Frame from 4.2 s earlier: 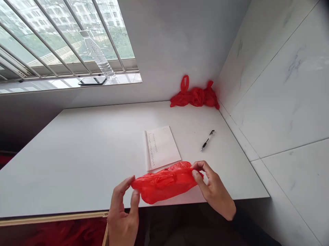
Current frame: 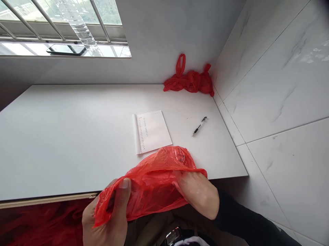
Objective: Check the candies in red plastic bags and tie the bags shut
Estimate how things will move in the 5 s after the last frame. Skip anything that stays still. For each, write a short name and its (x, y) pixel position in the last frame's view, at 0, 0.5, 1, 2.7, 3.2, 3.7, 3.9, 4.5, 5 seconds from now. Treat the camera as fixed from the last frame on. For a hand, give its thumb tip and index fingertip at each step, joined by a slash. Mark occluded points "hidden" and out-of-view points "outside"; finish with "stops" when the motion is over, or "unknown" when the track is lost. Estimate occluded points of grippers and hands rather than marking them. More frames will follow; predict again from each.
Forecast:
red plastic bag of candies: (157, 183) (152, 183) (152, 184) (168, 189) (155, 241) (147, 201) (143, 203) (164, 195) (161, 200)
right hand: (180, 181)/(176, 177) (166, 173)/(156, 164) (172, 183)/(159, 173) unknown

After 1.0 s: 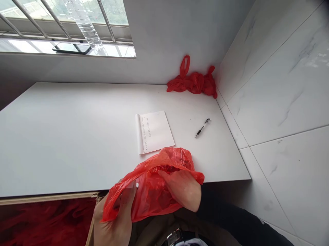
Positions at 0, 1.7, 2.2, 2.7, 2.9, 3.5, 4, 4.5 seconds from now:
red plastic bag of candies: (156, 184) (176, 190) (167, 243) (154, 202) (151, 204) (171, 195) (168, 201) (161, 182)
left hand: (135, 184)/(132, 202) (140, 214)/(148, 208) (146, 199)/(157, 209) (194, 226)/(195, 215) (202, 220)/(192, 233) (170, 206)/(185, 202) (156, 188)/(164, 179) (133, 194)/(140, 178)

